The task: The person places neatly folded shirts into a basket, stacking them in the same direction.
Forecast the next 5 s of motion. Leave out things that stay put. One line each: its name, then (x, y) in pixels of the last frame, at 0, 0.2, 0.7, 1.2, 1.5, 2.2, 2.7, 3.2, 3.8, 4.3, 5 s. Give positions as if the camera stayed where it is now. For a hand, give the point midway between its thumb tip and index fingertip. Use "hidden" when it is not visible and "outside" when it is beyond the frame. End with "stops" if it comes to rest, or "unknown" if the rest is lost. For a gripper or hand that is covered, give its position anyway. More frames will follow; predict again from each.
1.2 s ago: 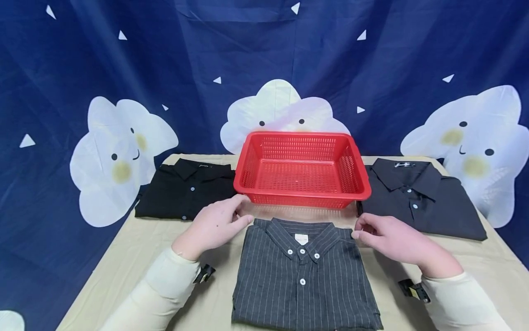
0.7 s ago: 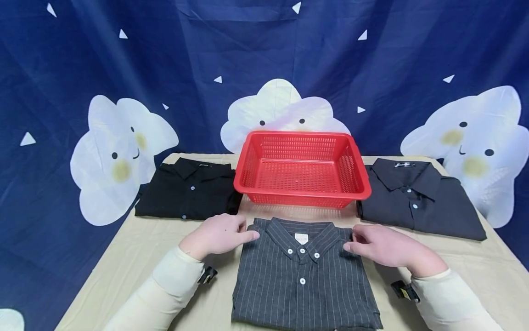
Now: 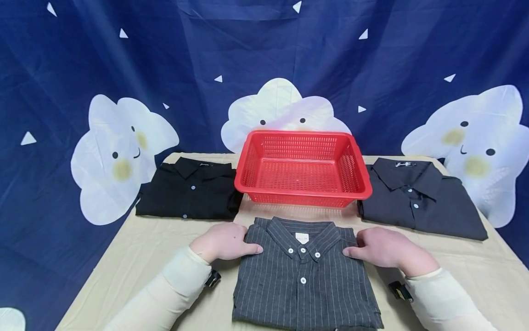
gray pinstriped folded shirt: (303, 274) (303, 274) (303, 274) (304, 272) (303, 272) (303, 272) (302, 274) (302, 275) (302, 272) (303, 253) (302, 199)
left hand: (251, 250) (252, 252) (254, 253) (254, 251) (254, 250) (259, 247) (266, 252) (265, 262) (261, 256) (252, 231) (246, 175)
right hand: (352, 254) (350, 255) (349, 255) (350, 256) (353, 253) (351, 249) (340, 241) (336, 251) (344, 259) (351, 241) (352, 185)

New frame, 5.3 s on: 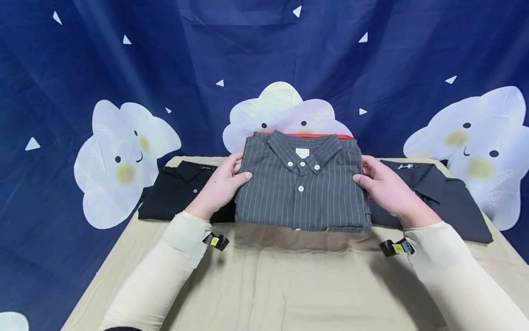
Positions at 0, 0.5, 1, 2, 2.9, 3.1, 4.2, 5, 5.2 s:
gray pinstriped folded shirt: (302, 182) (302, 164) (303, 165) (300, 176) stops
left hand: (249, 162) (255, 143) (261, 146) (266, 158) (269, 166) (269, 173) (207, 152) (156, 192) (156, 192)
right hand: (352, 168) (345, 147) (342, 149) (335, 158) (333, 162) (333, 166) (264, 211) (232, 208) (233, 204)

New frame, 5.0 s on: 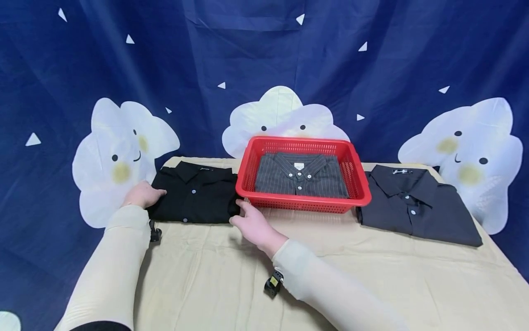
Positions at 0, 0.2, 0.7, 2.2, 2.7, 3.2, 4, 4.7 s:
black folded shirt: (193, 194) (193, 194) (192, 193) (191, 191) (183, 195) (192, 181) (271, 162) (302, 166)
left hand: (154, 192) (154, 192) (153, 181) (164, 182) (157, 171) (168, 150) (231, 139) (266, 145)
right hand: (232, 209) (233, 205) (231, 200) (225, 183) (208, 188) (231, 177) (318, 157) (338, 160)

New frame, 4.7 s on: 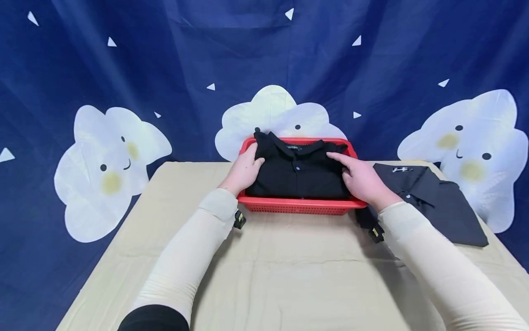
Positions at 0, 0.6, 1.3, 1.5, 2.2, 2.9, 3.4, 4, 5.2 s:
left hand: (259, 147) (261, 160) (257, 158) (259, 154) (259, 169) (264, 174) (264, 173) (284, 160) (382, 216)
right hand: (335, 161) (332, 165) (333, 166) (333, 167) (330, 171) (333, 178) (332, 177) (361, 164) (484, 196)

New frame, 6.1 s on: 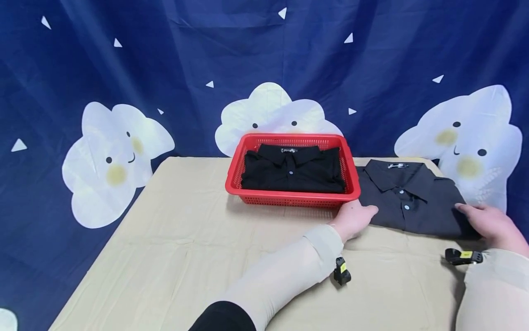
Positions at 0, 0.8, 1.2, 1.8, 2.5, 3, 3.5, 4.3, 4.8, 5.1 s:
dark gray folded shirt: (412, 200) (415, 199) (414, 198) (413, 196) (433, 198) (437, 187) (413, 178) (343, 169) (312, 157) (299, 152)
left hand: (368, 198) (368, 185) (361, 181) (367, 179) (392, 178) (388, 165) (366, 153) (299, 144) (265, 138) (251, 137)
right hand: (469, 208) (457, 200) unknown

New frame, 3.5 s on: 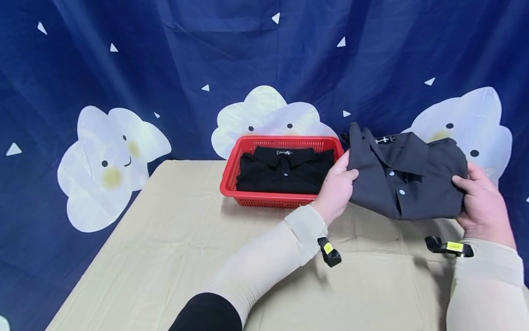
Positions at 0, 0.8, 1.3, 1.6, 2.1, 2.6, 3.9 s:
dark gray folded shirt: (404, 179) (336, 170) (305, 158) (293, 154) (282, 157) (285, 164) (287, 168)
left hand: (359, 155) (292, 146) (259, 141) (246, 140) (239, 145) (244, 149) (249, 159)
right hand: (452, 167) (383, 159) (353, 144) (340, 139) (324, 142) (323, 148) (324, 149)

